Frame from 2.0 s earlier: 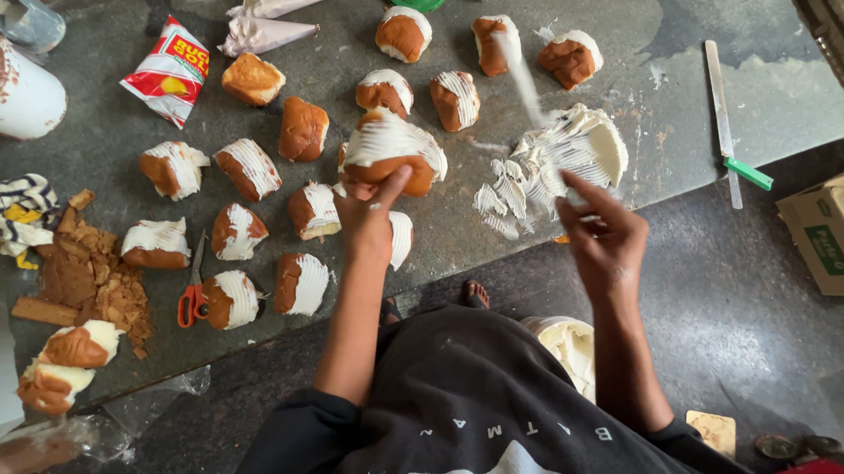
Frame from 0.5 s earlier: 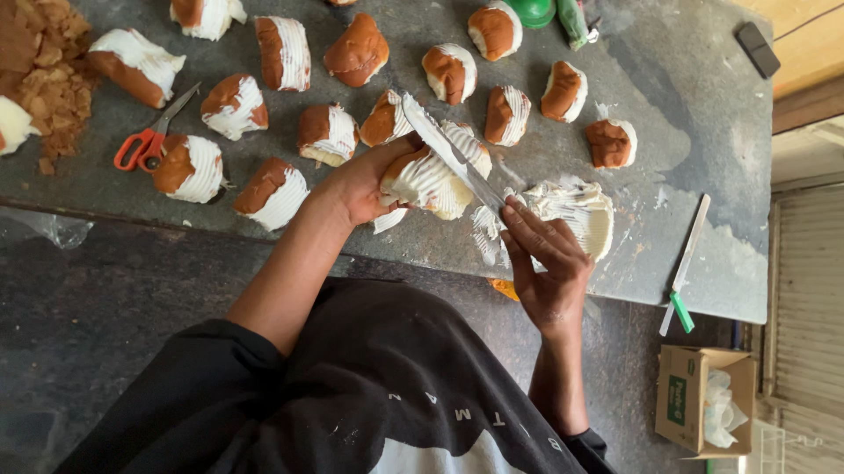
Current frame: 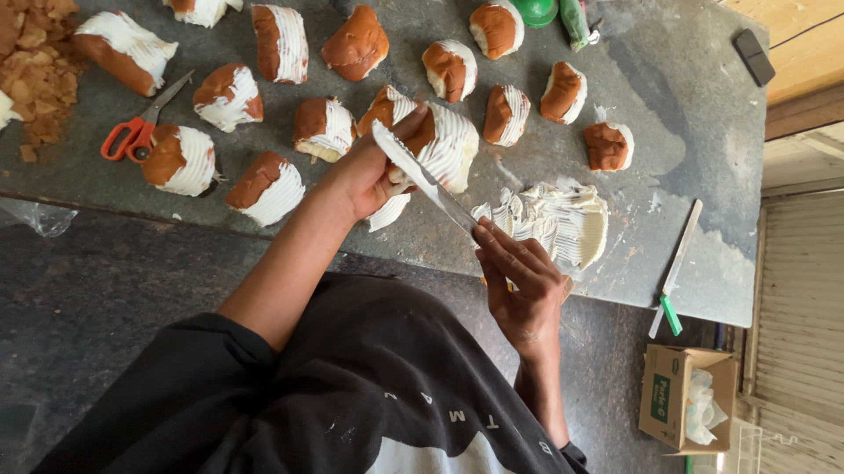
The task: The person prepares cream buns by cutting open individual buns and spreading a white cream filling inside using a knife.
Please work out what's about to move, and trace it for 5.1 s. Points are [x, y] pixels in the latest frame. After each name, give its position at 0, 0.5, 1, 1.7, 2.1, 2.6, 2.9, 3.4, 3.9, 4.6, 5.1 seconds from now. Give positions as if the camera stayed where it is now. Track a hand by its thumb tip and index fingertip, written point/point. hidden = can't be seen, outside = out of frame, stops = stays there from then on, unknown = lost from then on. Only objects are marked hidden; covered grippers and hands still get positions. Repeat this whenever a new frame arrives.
long serrated knife: [442, 198] [549, 183] [529, 242] [561, 217] [553, 176] [551, 176] [546, 193] [551, 194] [545, 182] [585, 188] [631, 232]
bun with ridged white cream: [435, 149] [456, 134] [499, 141] [499, 166] [453, 119] [394, 55] outside outside outside stops
golden brown bun: outside outside outside outside outside outside outside outside outside [522, 33] [567, 222]
left hand: [422, 107]/[439, 130] [427, 127]/[440, 127] [463, 161]/[471, 114] [465, 191]/[465, 136] [420, 143]/[427, 99] [372, 77]/[385, 62] [386, 29]/[389, 18] outside outside [490, 69]/outside [528, 246]/[578, 221]
right hand: [479, 252]/[477, 227] [541, 261]/[550, 243] [514, 296]/[527, 273] [550, 273]/[571, 249] [532, 235]/[555, 206] [519, 222]/[547, 203] [513, 225]/[540, 215] [515, 224]/[545, 223] [511, 215]/[543, 211] [555, 215]/[568, 210] [579, 230]/[602, 212]

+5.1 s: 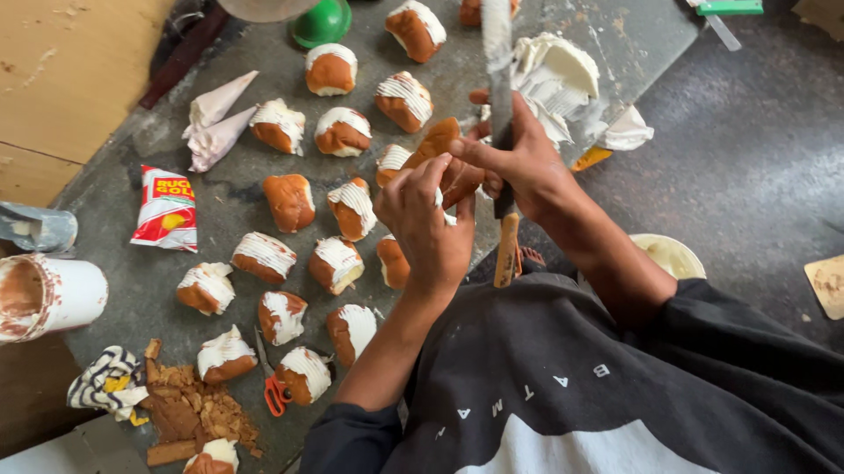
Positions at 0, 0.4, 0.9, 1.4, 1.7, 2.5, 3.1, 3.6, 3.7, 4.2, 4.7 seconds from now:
long serrated knife: [500, 86] [510, 89] [498, 91] [586, 90] [632, 102] [446, 107] [454, 133] [381, 159] [389, 166] [395, 150] [409, 142]
golden brown bun: [442, 161] [473, 172] [499, 190] [508, 202] [480, 198] [412, 150] [364, 153] [368, 194] [367, 196] [359, 193] [354, 189]
left hand: [464, 187]/[442, 155] [495, 194]/[474, 169] [464, 166]/[495, 159] [487, 192]/[499, 188] [458, 195]/[470, 190] [402, 160]/[409, 143] [397, 159]/[359, 148] [409, 178]/[359, 176] [404, 181]/[353, 179] [392, 187]/[342, 191] [387, 185]/[331, 192]
right hand: [462, 146]/[476, 97] [477, 160]/[493, 103] [492, 155]/[505, 113] [587, 127]/[577, 122] [656, 135]/[650, 113] [504, 165]/[494, 142] [500, 177]/[488, 148] [454, 200]/[434, 177] [456, 195]/[435, 180] [463, 177]/[440, 156] [466, 179]/[444, 154]

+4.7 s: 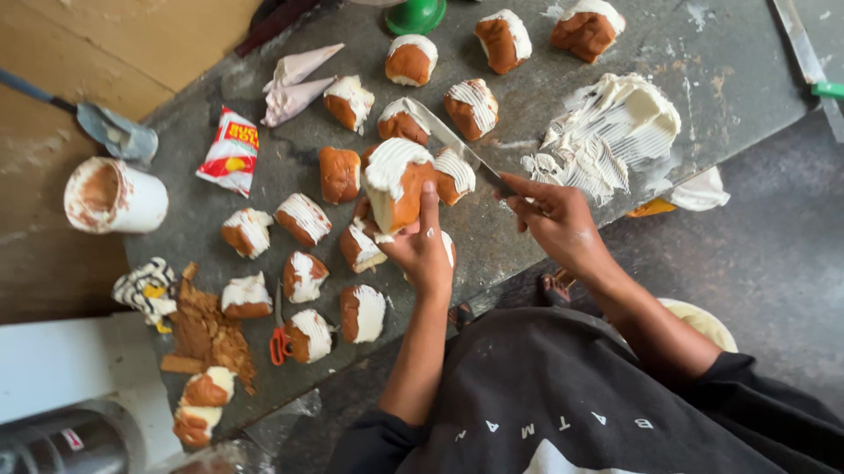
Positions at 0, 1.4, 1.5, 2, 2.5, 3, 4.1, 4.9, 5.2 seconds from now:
long serrated knife: [464, 151] [435, 170] [436, 173] [423, 223] [564, 168] [551, 177] [451, 218] [515, 132] [532, 131]
golden brown bun: hidden [493, 147] hidden [419, 169] [326, 191] [398, 246] [303, 236] hidden hidden
left hand: [431, 188]/[377, 181] [433, 186]/[384, 176] [430, 187]/[381, 174] [418, 210]/[384, 185] [368, 215]/[392, 194] [443, 237]/[454, 214] [386, 209]/[405, 203] unknown
right hand: [511, 201]/[497, 171] [502, 222]/[481, 190] [515, 226]/[480, 192] [525, 250]/[479, 226] [615, 216]/[593, 197] [603, 219]/[594, 198] [499, 216]/[480, 211] [539, 187]/[538, 162] [554, 190]/[554, 165]

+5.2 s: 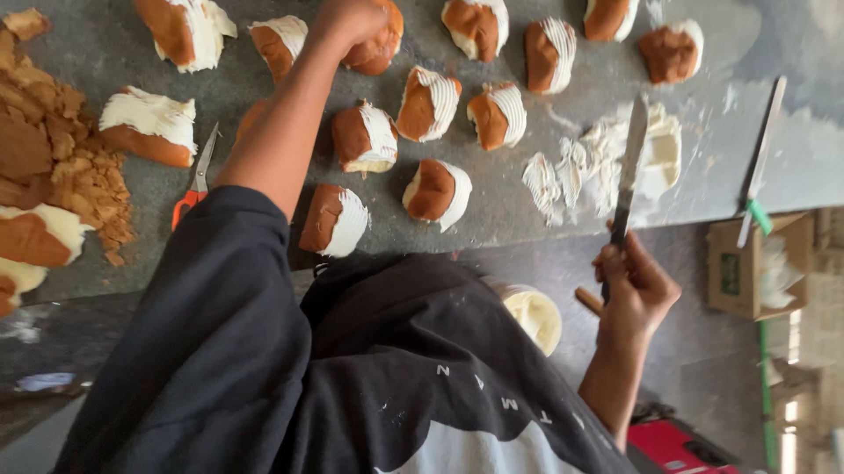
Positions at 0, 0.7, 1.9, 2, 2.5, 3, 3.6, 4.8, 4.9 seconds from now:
long serrated knife: [628, 182] [673, 224] hidden hidden [652, 218] [687, 217] [606, 239] [582, 184] [595, 159]
brown bun with chocolate filling: [368, 48] [356, 13] [369, 131] [367, 133] [383, 136] [469, 114] [476, 149] [497, 151] [515, 139]
right hand: [611, 252]/[625, 229] [662, 262]/[673, 244] [603, 224]/[621, 204] [607, 224]/[624, 202] [644, 256]/[648, 232] [655, 269]/[647, 240] [617, 261]/[601, 272] [591, 265]/[596, 234] [593, 250]/[608, 220]

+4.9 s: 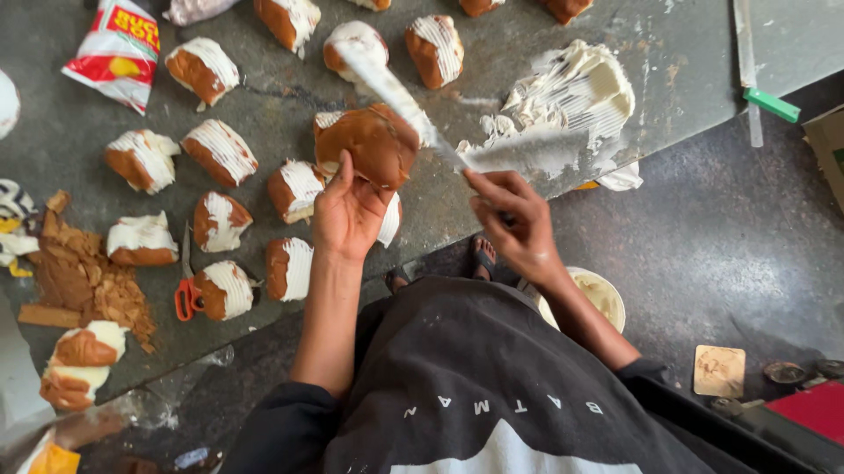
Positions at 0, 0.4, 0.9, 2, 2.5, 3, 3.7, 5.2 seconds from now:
long serrated knife: [429, 132] [468, 171] [369, 57] [350, 120] [526, 95] [508, 147] [403, 135] [474, 90]
brown bun with chocolate filling: [368, 147] [257, 88] [308, 107] [342, 94] [357, 109] [371, 110] [351, 101] [373, 84]
left hand: [341, 158]/[359, 140] [251, 122]/[266, 90] [355, 125]/[269, 101] [370, 121]/[316, 102] [360, 135]/[340, 109] [360, 147]/[358, 104] [378, 136]/[334, 97] [375, 122]/[348, 80]
right hand: [480, 210]/[472, 177] [493, 235]/[500, 179] [428, 164]/[423, 119] [444, 200]/[421, 160] [563, 177]/[553, 157] [538, 226]/[534, 194] [472, 212]/[460, 174] [510, 183]/[508, 146]

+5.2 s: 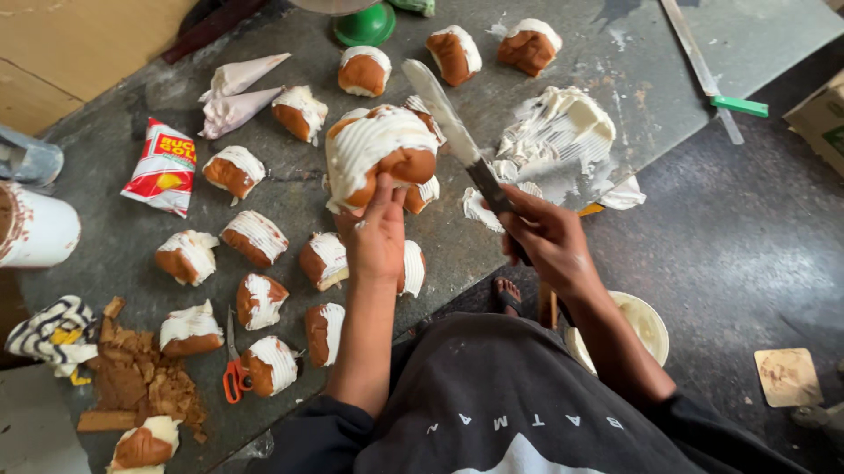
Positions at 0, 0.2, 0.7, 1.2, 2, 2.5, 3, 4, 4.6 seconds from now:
long serrated knife: [464, 147] [451, 150] [402, 154] [454, 162] [621, 151] [598, 163] [680, 128] [594, 189] [564, 158]
brown bun with chocolate filling: [380, 155] [387, 153] [374, 170] [340, 196] [304, 197] [319, 212] stops
left hand: [385, 184]/[359, 155] [404, 178]/[362, 152] [399, 183]/[358, 172] [320, 191]/[319, 184] [277, 177]/[266, 172] [349, 216]/[336, 212] [360, 307]/[353, 307] [408, 336]/[399, 324] [421, 334]/[421, 332]
right hand: [509, 219]/[502, 188] [489, 210]/[481, 178] [462, 227]/[454, 195] [500, 231]/[487, 198] [635, 223]/[642, 190] [618, 227]/[619, 193] [656, 184]/[671, 164] [616, 245]/[620, 219] [602, 228]/[593, 201]

